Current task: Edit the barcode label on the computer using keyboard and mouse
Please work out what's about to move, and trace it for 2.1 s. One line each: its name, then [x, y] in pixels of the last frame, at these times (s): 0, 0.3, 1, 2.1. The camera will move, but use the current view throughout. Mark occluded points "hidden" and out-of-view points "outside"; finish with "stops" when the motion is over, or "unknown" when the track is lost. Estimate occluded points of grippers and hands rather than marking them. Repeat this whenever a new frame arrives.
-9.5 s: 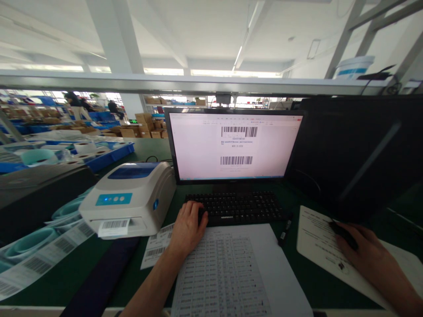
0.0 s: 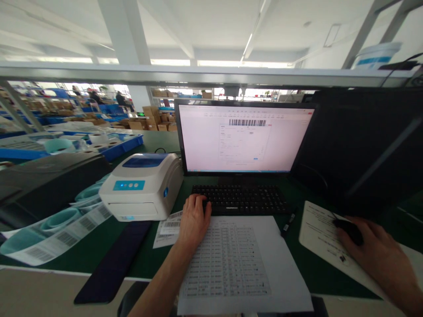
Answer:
black computer mouse: hidden [345, 230] [356, 238] [349, 231]

